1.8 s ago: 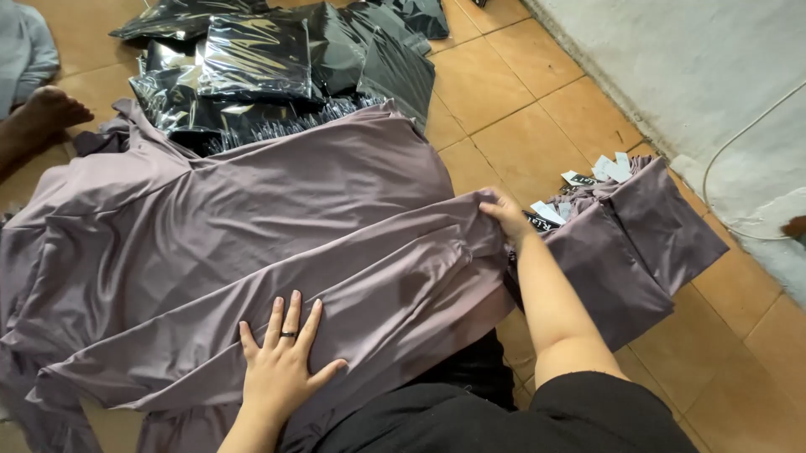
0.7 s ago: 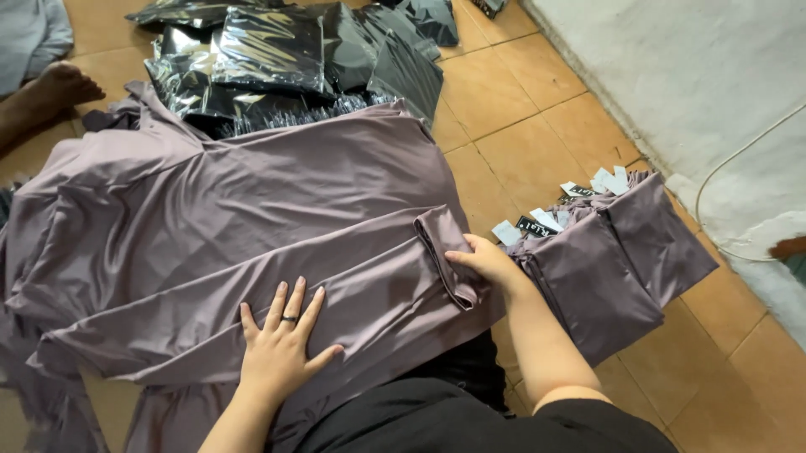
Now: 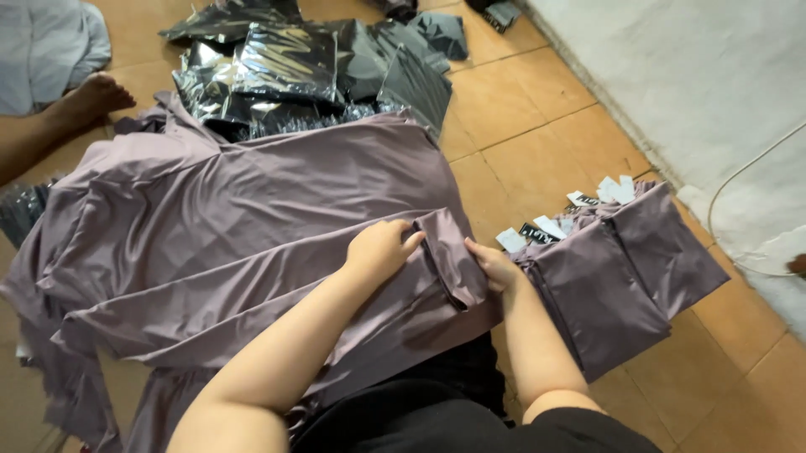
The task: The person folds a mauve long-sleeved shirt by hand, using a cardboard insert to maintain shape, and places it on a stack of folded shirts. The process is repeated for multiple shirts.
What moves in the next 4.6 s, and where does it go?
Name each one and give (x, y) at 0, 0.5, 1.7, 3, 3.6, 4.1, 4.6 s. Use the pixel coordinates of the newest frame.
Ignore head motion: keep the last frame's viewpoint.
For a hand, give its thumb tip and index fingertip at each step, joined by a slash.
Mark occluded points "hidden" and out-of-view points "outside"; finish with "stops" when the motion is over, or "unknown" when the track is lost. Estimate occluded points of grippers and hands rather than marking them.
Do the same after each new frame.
mauve long-sleeved shirt: (315, 283) (312, 288) (181, 382) (247, 288) (265, 280) (271, 279) (453, 216)
left hand: (424, 235)/(411, 229) (428, 215)/(417, 189) (130, 365)/(117, 340) (258, 297)/(232, 260) (237, 284)/(207, 251) (160, 292)/(155, 257) (162, 297)/(168, 264)
right hand: (467, 238)/(448, 253) (453, 251)/(445, 236) (332, 295)/(328, 278) (352, 240)/(339, 205) (360, 231)/(374, 188) (366, 244)/(363, 230) (514, 266)/(511, 251)

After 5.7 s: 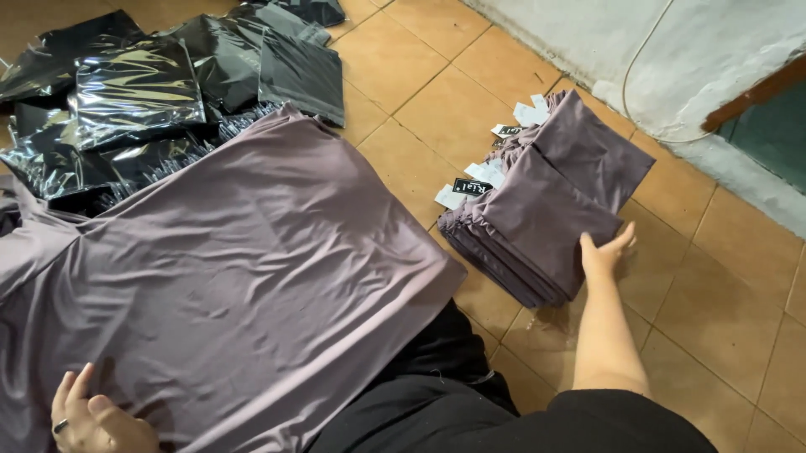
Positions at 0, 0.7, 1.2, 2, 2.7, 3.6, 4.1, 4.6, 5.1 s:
mauve long-sleeved shirt: (544, 226) (542, 219) (489, 268) stops
mauve long-sleeved shirt: (227, 289) (227, 289) (227, 289) (227, 289) (251, 314) (171, 368) stops
left hand: (91, 407)/(100, 382) (106, 388)/(96, 361) (144, 414)/(74, 400) outside outside outside outside outside outside
right hand: (586, 235)/(634, 225) (478, 183)/(489, 171) (430, 178)/(447, 145) (347, 129)/(340, 113) (363, 82)/(356, 86) (229, 276)/(203, 241) (231, 273)/(205, 241) (235, 277)/(210, 240) (244, 386)/(214, 402)

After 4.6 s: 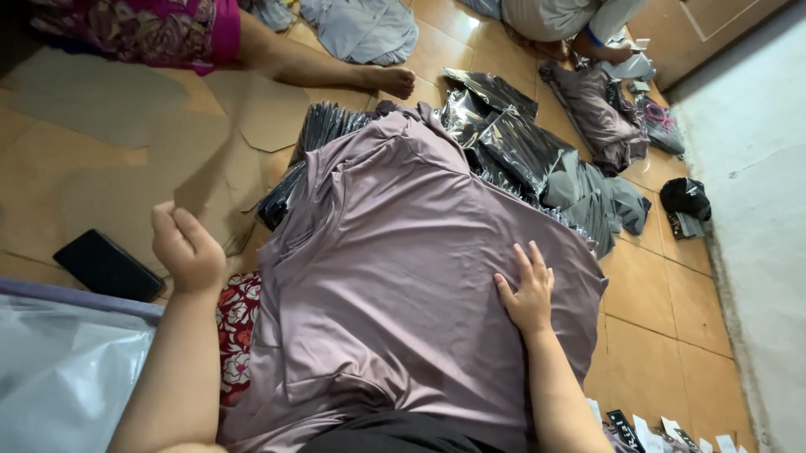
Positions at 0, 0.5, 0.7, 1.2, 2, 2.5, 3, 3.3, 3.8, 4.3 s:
mauve long-sleeved shirt: (416, 277) (416, 277) (416, 277) (489, 298) (467, 304) (471, 295) (469, 303) (411, 331) (412, 302) (416, 302)
brown cardboard insert: (201, 182) (409, 302) (473, 269) (393, 256) (456, 241) stops
left hand: (175, 213)/(187, 212) (294, 266)/(317, 264) (301, 298)/(278, 281) (295, 360)/(274, 379) (289, 360)/(300, 351) unknown
right hand: (498, 277)/(516, 248) (487, 338)/(474, 324) (540, 336)/(554, 306) (407, 332)/(376, 311) (385, 416)/(371, 366) (470, 389)/(458, 383) outside/(605, 429) (643, 378)/(637, 359) (593, 356)/(581, 351) (613, 362)/(601, 357)

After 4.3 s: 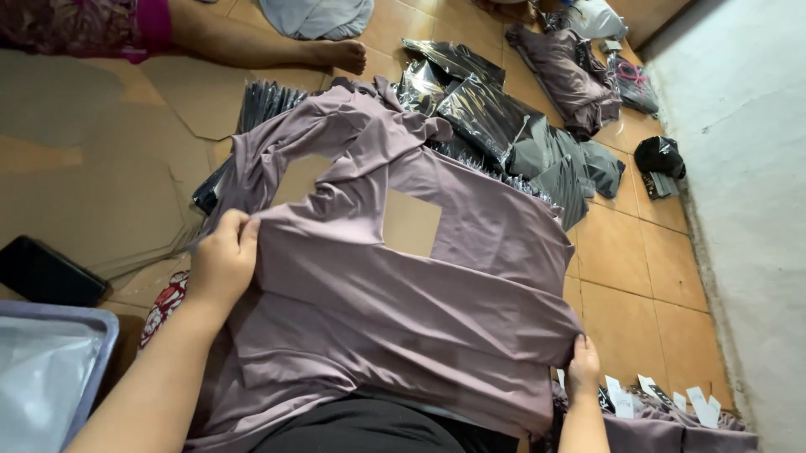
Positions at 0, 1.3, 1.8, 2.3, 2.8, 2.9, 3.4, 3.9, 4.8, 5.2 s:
mauve long-sleeved shirt: (384, 289) (386, 290) (388, 291) (390, 297) (365, 335) (361, 333) (357, 322) (354, 311) (382, 317) (376, 320)
left hand: (254, 223)/(248, 231) (262, 233)/(257, 215) (313, 298)/(339, 282) (296, 298)/(324, 270) (286, 379)/(307, 324) (303, 384)/(314, 327) (317, 293)/(307, 237) (300, 277)/(295, 240) (272, 279)/(284, 280) (358, 274)/(366, 249)
right hand: (582, 334)/(571, 329) (560, 329)/(550, 328) (561, 337)/(575, 316) (540, 368)/(531, 334) (563, 425)/(536, 389) (542, 421)/(539, 380) (399, 222)/(395, 191) (480, 162)/(491, 140) (545, 360)/(543, 354) (450, 273)/(446, 262)

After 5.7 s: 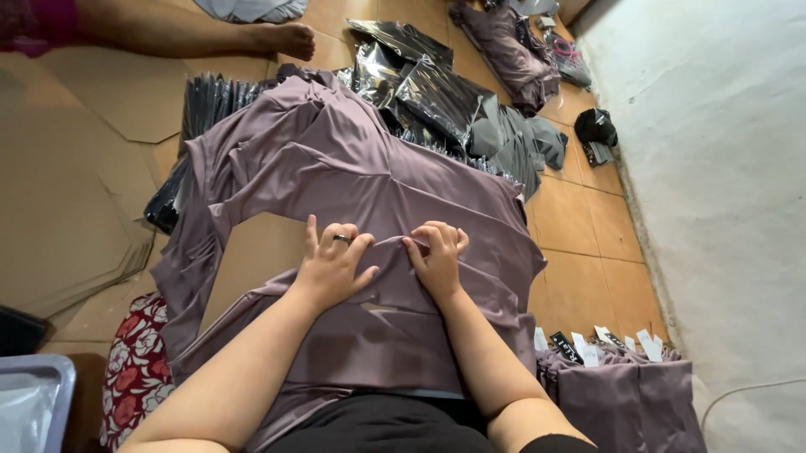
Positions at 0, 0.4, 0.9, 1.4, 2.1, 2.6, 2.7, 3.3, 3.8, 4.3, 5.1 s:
mauve long-sleeved shirt: (365, 308) (372, 310) (365, 289) (380, 288) (354, 298) (354, 303) (353, 304) (347, 307) (321, 304) (369, 327) (405, 317)
left hand: (371, 271)/(368, 241) (367, 265)/(367, 240) (288, 151)/(278, 150) (328, 140)/(311, 140) (266, 300)/(236, 316) (253, 304)/(243, 312) (254, 303)/(236, 315) (258, 297)/(230, 315) (259, 298)/(248, 308) (254, 317)/(257, 309) (392, 357)/(418, 301)
right hand: (405, 240)/(416, 236) (400, 246)/(401, 252) (396, 249)/(398, 246) (400, 251)/(403, 247) (431, 270)/(422, 261) (570, 336)/(558, 320) (557, 354)/(550, 334) (478, 249)/(472, 239) (367, 147)/(353, 146) (774, 452)/outside (544, 314)/(539, 316)

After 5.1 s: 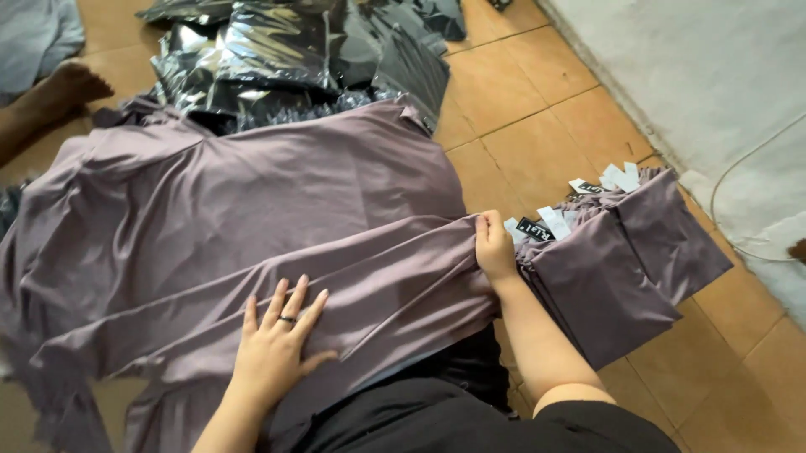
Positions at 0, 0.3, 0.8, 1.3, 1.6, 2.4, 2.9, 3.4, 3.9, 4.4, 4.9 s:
mauve long-sleeved shirt: (334, 308) (328, 308) (322, 304) (324, 301) (325, 303) (334, 300) (327, 306) (323, 304) (302, 315) (257, 342) (225, 370)
left hand: (335, 357)/(325, 295) (337, 365)/(314, 291) (338, 363)/(316, 290) (337, 363)/(314, 291) (334, 364)/(312, 291) (337, 360)/(315, 288) (337, 360)/(316, 290) (337, 361)/(317, 292) (431, 330)/(434, 280) (334, 289)/(332, 272) (122, 392)/(128, 367)
right hand: (482, 219)/(480, 222) (488, 220)/(482, 222) (462, 237)/(466, 242) (460, 238)/(456, 222) (407, 271)/(407, 230) (484, 207)/(482, 206) (492, 238)/(486, 220) (462, 251)/(460, 235) (449, 259)/(452, 235) (398, 365)/(364, 354) (341, 313)/(332, 296)

